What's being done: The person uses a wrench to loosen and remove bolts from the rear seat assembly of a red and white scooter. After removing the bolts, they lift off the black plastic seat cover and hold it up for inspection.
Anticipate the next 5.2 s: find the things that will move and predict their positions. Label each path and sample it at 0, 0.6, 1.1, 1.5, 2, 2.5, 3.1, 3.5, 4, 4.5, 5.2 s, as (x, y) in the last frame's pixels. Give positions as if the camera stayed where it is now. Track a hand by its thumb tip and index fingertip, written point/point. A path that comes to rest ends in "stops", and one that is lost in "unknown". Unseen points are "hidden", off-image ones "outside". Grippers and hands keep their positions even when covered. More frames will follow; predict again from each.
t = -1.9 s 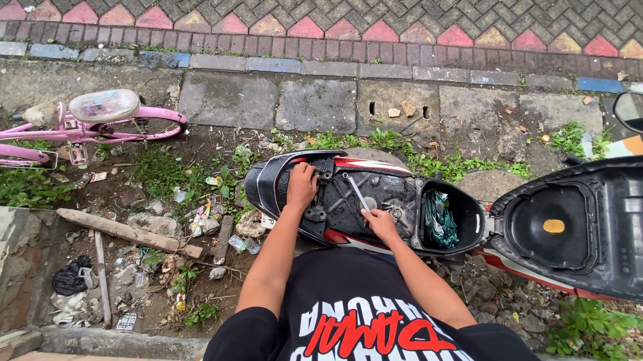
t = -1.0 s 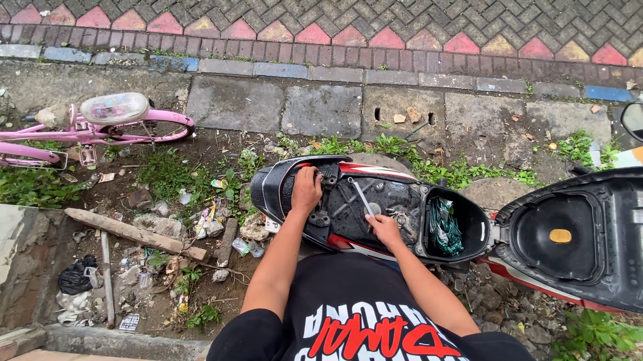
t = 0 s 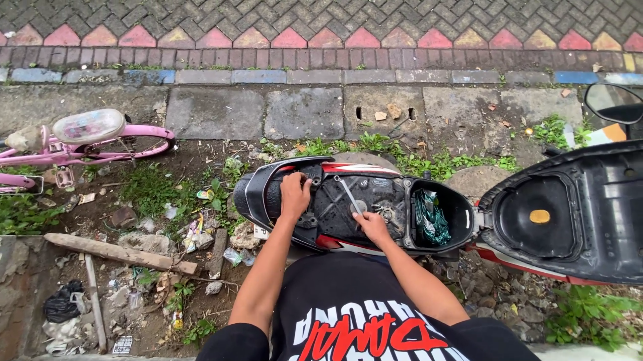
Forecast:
silver ring wrench: (352, 199) (379, 186) (404, 206) (417, 219) (427, 218) (416, 211) (407, 205) (401, 206) (385, 197) (410, 175) (516, 185)
black U-shaped scooter grab rail: (255, 194) (255, 194) (255, 194) (255, 194) (255, 194) (255, 194) (255, 188) (253, 189) (254, 197) (352, 233) (432, 248)
small metal bolt: hidden (342, 202) (353, 201) (369, 198) hidden hidden hidden hidden hidden hidden hidden
left hand: (309, 179)/(306, 179) (340, 201)/(338, 198) (350, 200)/(349, 198) (370, 199)/(370, 197) (381, 215)/(377, 217) (370, 203)/(370, 200) (265, 200)/(244, 184) (266, 206)/(255, 196) (271, 219)/(258, 212) (353, 252)/(348, 246) (376, 203)/(402, 199)
right hand: (353, 215)/(358, 226) (367, 201)/(364, 209) (391, 218)/(389, 222) (402, 232)/(401, 235) (412, 231)/(410, 235) (405, 223)/(403, 229) (398, 213)/(391, 218) (390, 216)/(384, 221) (373, 204)/(368, 210) (394, 186)/(396, 184) (497, 193)/(492, 206)

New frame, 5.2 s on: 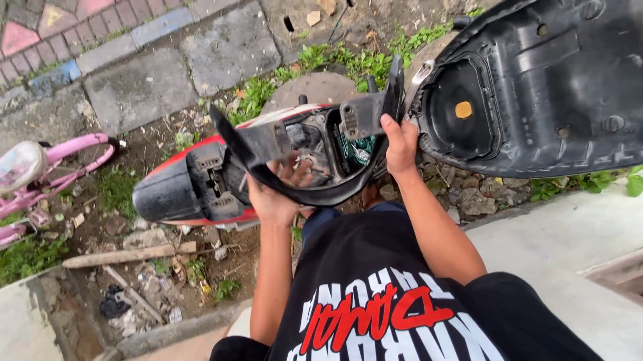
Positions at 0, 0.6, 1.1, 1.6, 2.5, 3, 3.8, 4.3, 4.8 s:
silver ring wrench: (410, 100) (410, 94) (362, 88) (349, 96) (346, 132) (357, 155) (362, 323) (388, 281) (398, 308)
black U-shaped scooter grab rail: (327, 198) (345, 189) (354, 200) (285, 218) (282, 246) (271, 219) (280, 345) (322, 332) (312, 337)
left hand: (249, 169)/(280, 154) (264, 162)/(268, 172) (247, 205)/(280, 199) (201, 314)/(225, 289) (206, 256)/(214, 240) (188, 261)/(211, 270) outside (229, 353)/(255, 353) outside/(218, 346)
right hand: (388, 117)/(386, 132) (389, 112)/(383, 120) (357, 103)/(358, 124) (347, 88)/(338, 109) (339, 134)/(340, 140) (355, 155)/(348, 159) (334, 339)/(326, 296) (353, 287)/(351, 283) (362, 309)/(360, 298)

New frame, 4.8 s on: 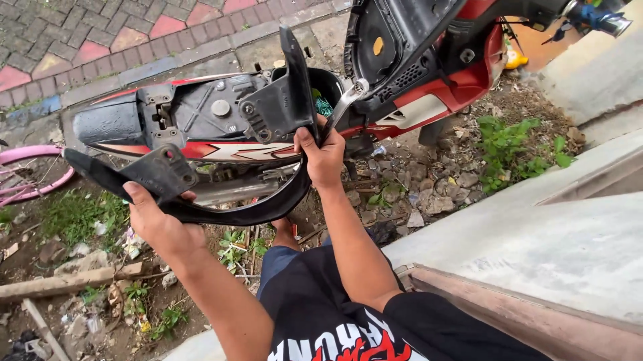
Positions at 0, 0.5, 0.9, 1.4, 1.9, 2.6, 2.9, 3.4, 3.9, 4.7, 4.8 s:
silver ring wrench: (334, 120) (357, 127) (359, 129) (369, 126) (368, 129) (375, 125) (362, 132) (322, 107) (259, 157) (247, 159) (248, 158)
black U-shaped scooter grab rail: (263, 212) (271, 211) (276, 207) (264, 220) (287, 198) (298, 190) (275, 202) (246, 205) (248, 202) (217, 187) (216, 188)
left hand: (127, 189)/(152, 182) (124, 197)/(156, 177) (185, 181)/(156, 170) (153, 222)/(130, 191) (271, 179)/(184, 143) (138, 212)/(114, 188) (199, 182)/(188, 153) (166, 198)/(187, 199) (177, 202)/(195, 210) (211, 186)/(204, 196) (210, 186)/(204, 196)
right hand: (300, 126)/(297, 117) (340, 126)/(326, 136) (345, 128)/(335, 134) (356, 128)/(336, 127) (346, 127)/(332, 135) (360, 117)/(341, 133) (355, 120)/(332, 138) (319, 115)/(312, 106) (272, 169)/(250, 163) (255, 162)/(245, 175) (258, 162)/(244, 174)

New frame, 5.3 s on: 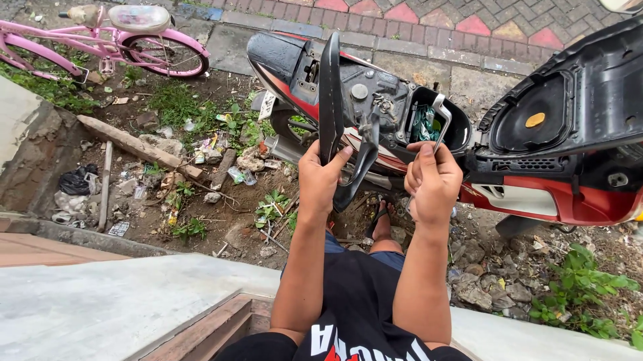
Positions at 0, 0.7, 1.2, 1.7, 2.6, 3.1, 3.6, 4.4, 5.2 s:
silver ring wrench: (438, 140) (467, 169) (470, 166) (473, 171) (435, 171) (431, 177) (450, 149) (506, 31) outside
black U-shaped scooter grab rail: (344, 196) (324, 190) (328, 191) (330, 190) (359, 197) (368, 212) (376, 166) (431, 107) (520, 28)
left hand: (349, 144)/(342, 154) (289, 142)/(280, 158) (289, 144)/(280, 160) (290, 146)/(280, 160) (317, 147)/(309, 155) (351, 151)/(337, 155) (346, 101)/(360, 92) (388, 102)/(372, 107) (579, 25)/outside
right hand: (427, 145)/(411, 147) (466, 152)/(465, 150) (466, 151)/(466, 147) (471, 153)/(468, 153) (432, 144)/(424, 155) (428, 153)/(425, 163) (450, 134)/(448, 135) (481, 28)/(493, 15) outside

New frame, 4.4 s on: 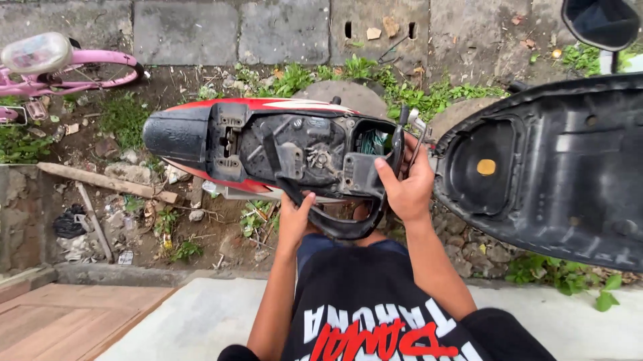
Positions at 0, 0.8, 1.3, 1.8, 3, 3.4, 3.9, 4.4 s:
silver ring wrench: (413, 160) (579, 132) (618, 126) (619, 141) (547, 125) (522, 135) (516, 146) (557, 165)
black U-shaped scooter grab rail: (347, 230) (419, 184) (424, 180) (463, 183) (399, 223) (400, 232) (409, 237) (440, 219)
left hand: (312, 194)/(300, 190) (483, 199)/(486, 149) (525, 262)/(557, 224) (452, 166)/(469, 156) (301, 159)/(349, 187) (290, 171)/(332, 201) (304, 176)/(346, 207) (316, 144)/(341, 135)
right hand: (383, 157)/(399, 132) (520, 117)/(572, 94) (553, 109)/(601, 92) (544, 113)/(616, 97) (537, 112)/(520, 104) (514, 118)/(514, 109) (488, 135)/(502, 120) (502, 157)/(580, 123)

